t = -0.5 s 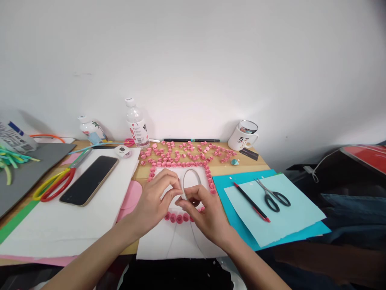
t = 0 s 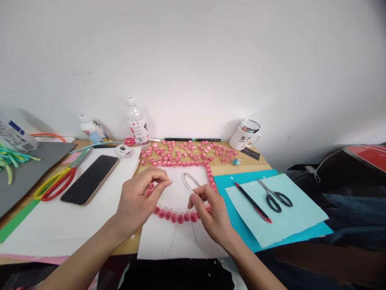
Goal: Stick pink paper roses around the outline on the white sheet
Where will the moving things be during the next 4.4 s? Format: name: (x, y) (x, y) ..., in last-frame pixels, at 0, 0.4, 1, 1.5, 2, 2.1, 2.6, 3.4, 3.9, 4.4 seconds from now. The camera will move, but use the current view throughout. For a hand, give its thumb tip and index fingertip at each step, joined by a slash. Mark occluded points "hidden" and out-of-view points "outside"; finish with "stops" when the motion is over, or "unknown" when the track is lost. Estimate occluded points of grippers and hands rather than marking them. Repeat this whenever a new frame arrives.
roll of white double-sided tape: (193, 184) (192, 184) (189, 179) (171, 151) (107, 197) stops
short strip of white tape: hidden hidden (176, 180) (72, 170) (162, 162) (164, 162) (195, 164) (198, 167) stops
left hand: (168, 181)/(167, 182) (168, 183)/(170, 186) (163, 184)/(167, 187) (74, 160)/(80, 157) (155, 162)/(154, 163) (158, 161)/(155, 161) (189, 167)/(189, 165) (189, 174)/(191, 179) stops
right hand: (193, 195)/(193, 204) (191, 193)/(191, 199) (187, 179)/(187, 186) (168, 152)/(166, 159) (113, 187)/(121, 181) (130, 180)/(137, 177) (199, 165)/(203, 164) (207, 166)/(208, 165) stops

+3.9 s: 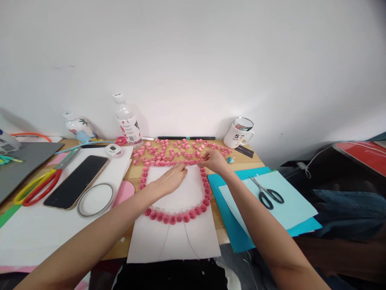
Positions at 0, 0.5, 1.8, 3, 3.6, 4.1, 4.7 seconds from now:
left hand: (184, 173)/(183, 181) (184, 174)/(185, 180) (191, 174)/(196, 174) (191, 174)/(198, 168) (185, 175)/(191, 174) (173, 172)/(171, 179) (186, 168)/(185, 171)

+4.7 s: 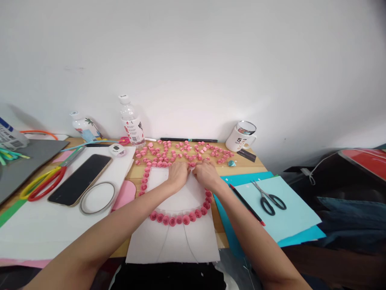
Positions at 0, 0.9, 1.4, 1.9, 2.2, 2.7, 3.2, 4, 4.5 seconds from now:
white tape backing strip: hidden hidden hidden hidden hidden (150, 161) (134, 155) (207, 201) (239, 274)
right hand: (198, 172)/(195, 177) (199, 172)/(198, 177) (199, 172)/(197, 176) (200, 173)/(197, 176) (199, 172)/(197, 176) (199, 174)/(197, 179) (198, 176)/(197, 181) (201, 191)/(194, 191) outside

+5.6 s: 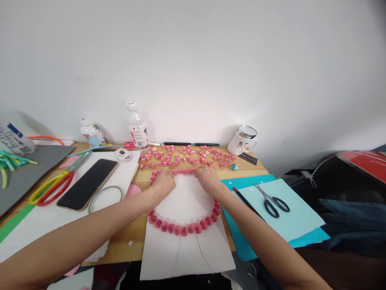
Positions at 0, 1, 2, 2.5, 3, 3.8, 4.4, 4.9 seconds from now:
roll of white double-sided tape: (106, 201) (106, 201) (106, 201) (106, 201) (106, 201) (106, 201) (139, 208) (187, 205)
left hand: (161, 183)/(163, 189) (182, 191)/(187, 193) (197, 181)/(207, 177) (194, 181)/(206, 177) (174, 203)/(182, 202) (106, 185)/(107, 181) (127, 192)/(132, 194) (171, 210)/(174, 212)
right hand: (201, 174)/(200, 178) (200, 178)/(197, 178) (214, 170)/(214, 173) unknown

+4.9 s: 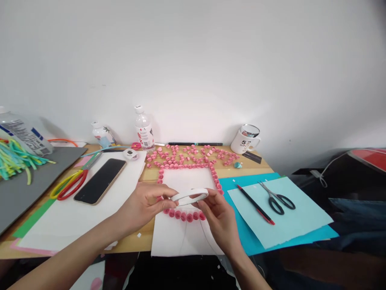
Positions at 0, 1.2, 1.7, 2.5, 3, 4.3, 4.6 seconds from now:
roll of white double-sided tape: (191, 197) (199, 193) (201, 197) (199, 197) (200, 196) (209, 205) (212, 210)
left hand: (176, 201)/(179, 203) (187, 204)/(190, 214) (189, 207)/(191, 219) (189, 207)/(188, 222) (191, 206)/(191, 214) (193, 209)/(196, 208) (184, 198)/(187, 205)
right hand: (201, 200)/(197, 193) (206, 188)/(200, 185) (205, 189)/(198, 191) (206, 190)/(200, 190) (206, 192)/(201, 187) (220, 212)/(224, 212) (222, 211)/(223, 199)

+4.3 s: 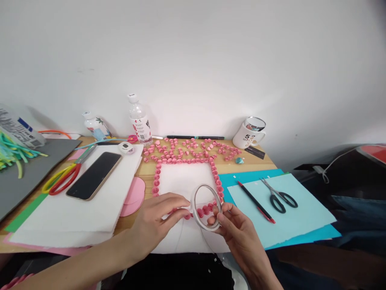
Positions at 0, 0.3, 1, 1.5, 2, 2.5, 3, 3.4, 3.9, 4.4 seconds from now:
roll of white double-sided tape: (207, 207) (210, 211) (239, 197) (241, 185) (236, 183) (236, 155) (158, 178) (105, 193) stops
long strip of white tape: hidden (188, 207) (200, 207) (202, 198) (197, 202) (140, 189) (128, 147) (162, 178) (171, 173) (178, 173)
left hand: (189, 212)/(192, 210) (180, 200)/(183, 207) (171, 224)/(183, 227) (166, 198)/(172, 190) (161, 208)/(164, 215) (131, 194)/(128, 203) (117, 173)/(121, 170) (158, 196)/(159, 195) (155, 187)/(158, 187) (158, 181)/(157, 187)
right hand: (219, 213)/(223, 213) (220, 212)/(222, 199) (243, 208)/(235, 201) (238, 196)/(235, 193) (239, 196)/(242, 201) (237, 161)/(237, 166) (103, 204)/(105, 202) (161, 171)/(162, 178) (171, 167)/(177, 168) (186, 171)/(187, 176)

